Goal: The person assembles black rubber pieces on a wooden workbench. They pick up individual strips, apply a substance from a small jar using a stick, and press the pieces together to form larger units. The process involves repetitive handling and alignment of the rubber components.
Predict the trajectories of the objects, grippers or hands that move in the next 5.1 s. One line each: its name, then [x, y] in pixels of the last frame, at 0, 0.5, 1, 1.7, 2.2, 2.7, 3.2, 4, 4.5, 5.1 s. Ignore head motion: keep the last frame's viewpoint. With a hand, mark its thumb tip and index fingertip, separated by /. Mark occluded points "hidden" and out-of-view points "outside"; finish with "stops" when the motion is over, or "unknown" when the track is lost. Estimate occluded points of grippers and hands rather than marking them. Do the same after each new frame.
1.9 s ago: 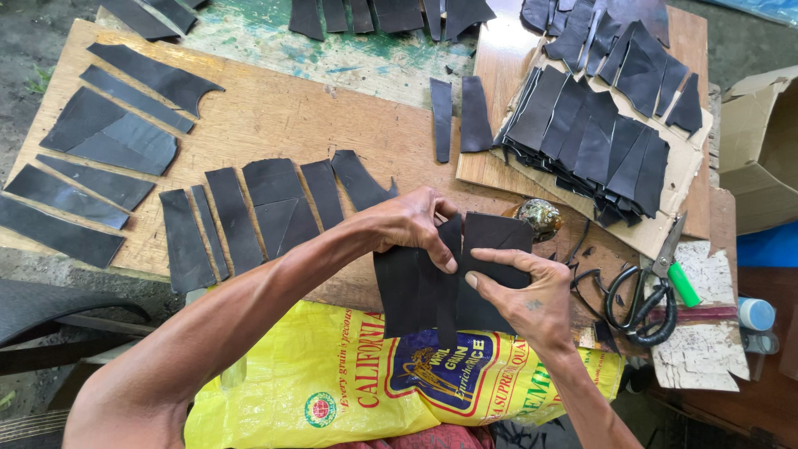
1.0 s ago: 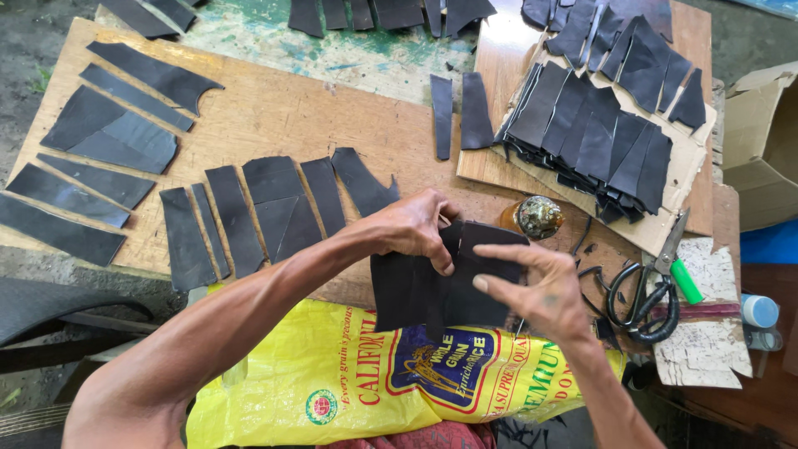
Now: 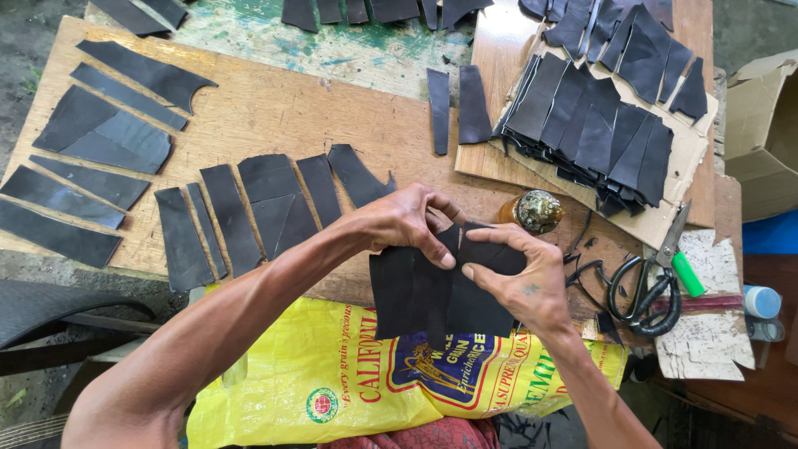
black rubber patchwork panel: [444, 287] [443, 287] [444, 291] [443, 287] [444, 292] [441, 294] [440, 296] [445, 277] [438, 274] [404, 237]
left hand: [445, 267]/[464, 231] [446, 261]/[457, 225] [449, 264]/[457, 226] [446, 260]/[458, 224] [446, 257]/[453, 220] [445, 254]/[453, 224] [449, 247]/[454, 214] [425, 269]/[425, 235] [426, 271]/[423, 255] [433, 137]/[420, 119]
right hand: [465, 267]/[470, 238] [467, 262]/[470, 242] [467, 263]/[469, 244] [467, 262]/[472, 240] [465, 262]/[470, 243] [463, 266]/[466, 243] [455, 264]/[479, 214] [483, 261]/[481, 209] [456, 271]/[466, 224] [498, 127]/[501, 113]

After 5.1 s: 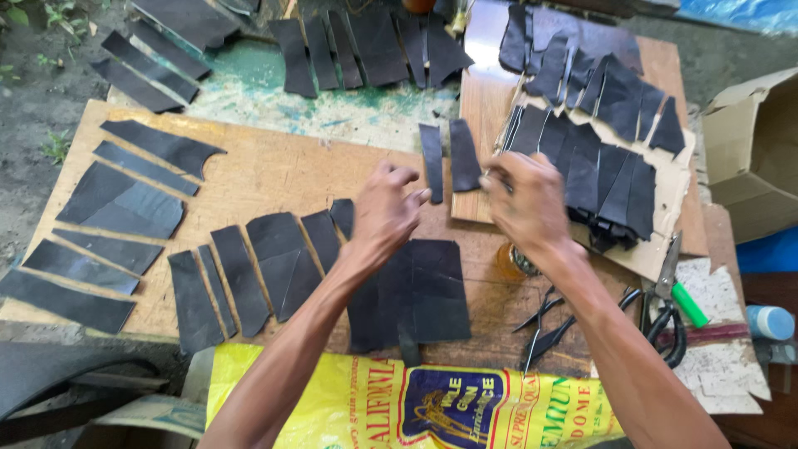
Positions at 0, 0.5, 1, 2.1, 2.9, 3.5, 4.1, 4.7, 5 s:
narrow black rubber strip: [431, 162] [432, 137] [464, 234] [474, 246] [473, 256] [470, 259] [470, 270] [463, 273] [463, 274]
tapered black rubber strip: [464, 156] [519, 103] [514, 236] [508, 246] [505, 258] [501, 262] [503, 272] [494, 274] [492, 275]
left hand: [427, 192]/[414, 175] [446, 143]/[426, 134] [461, 277]/[466, 238] [468, 297]/[479, 254] [466, 308]/[476, 266] [466, 312]/[473, 266] [467, 321]/[475, 261] [463, 309]/[467, 269] [464, 311]/[469, 271]
right hand: [486, 181]/[487, 167] [507, 130]/[513, 117] [503, 275]/[507, 255] [497, 283]/[499, 261] [493, 301]/[498, 274] [486, 306]/[498, 274] [490, 314]/[499, 274] [483, 318]/[490, 278] [480, 320]/[488, 278]

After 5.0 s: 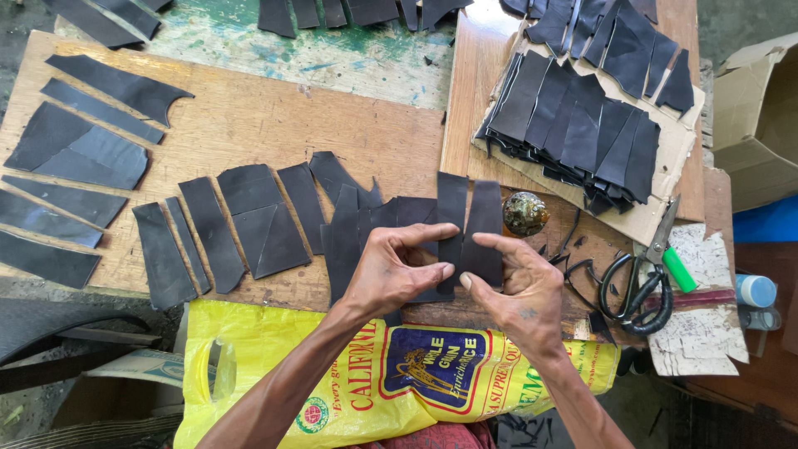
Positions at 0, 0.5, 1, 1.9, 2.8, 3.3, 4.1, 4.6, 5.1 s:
narrow black rubber strip: [450, 232] [448, 246] [452, 249] [453, 262] [449, 270] [449, 279] [448, 282] [448, 282] [442, 292]
tapered black rubber strip: [481, 234] [486, 244] [485, 248] [481, 264] [478, 273] [477, 284] [477, 287] [477, 284] [472, 293]

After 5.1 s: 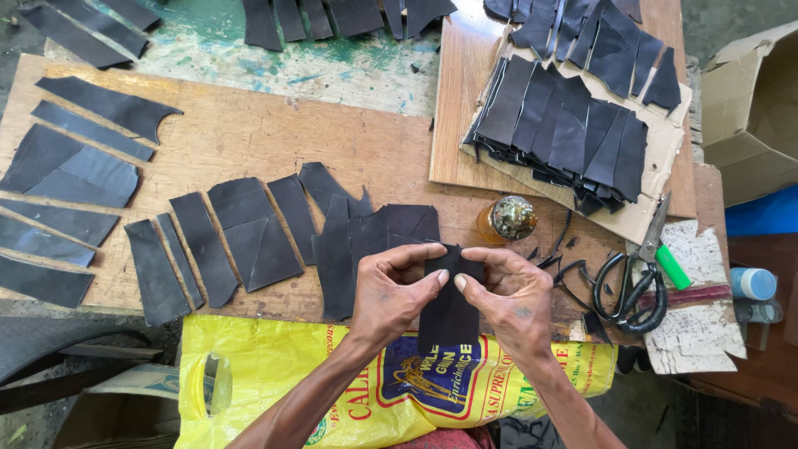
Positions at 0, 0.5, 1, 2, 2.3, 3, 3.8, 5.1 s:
narrow black rubber strip: [434, 299] [431, 300] [431, 300] [434, 299] [439, 299] [442, 299] [442, 295] [358, 249]
tapered black rubber strip: [464, 299] [460, 300] [460, 300] [463, 299] [469, 299] [471, 299] [470, 294] [371, 229]
left hand: [445, 275]/[444, 251] [444, 267]/[440, 249] [444, 264]/[440, 254] [443, 265]/[437, 256] [445, 260]/[422, 256] [447, 268]/[426, 251] [450, 259]/[422, 243] [358, 237]/[351, 219]
right hand: [461, 282]/[466, 254] [466, 272]/[472, 250] [465, 266]/[470, 244] [469, 262]/[489, 227] [467, 265]/[490, 224] [464, 268]/[482, 225] [459, 265]/[479, 224] [476, 287]/[481, 267]

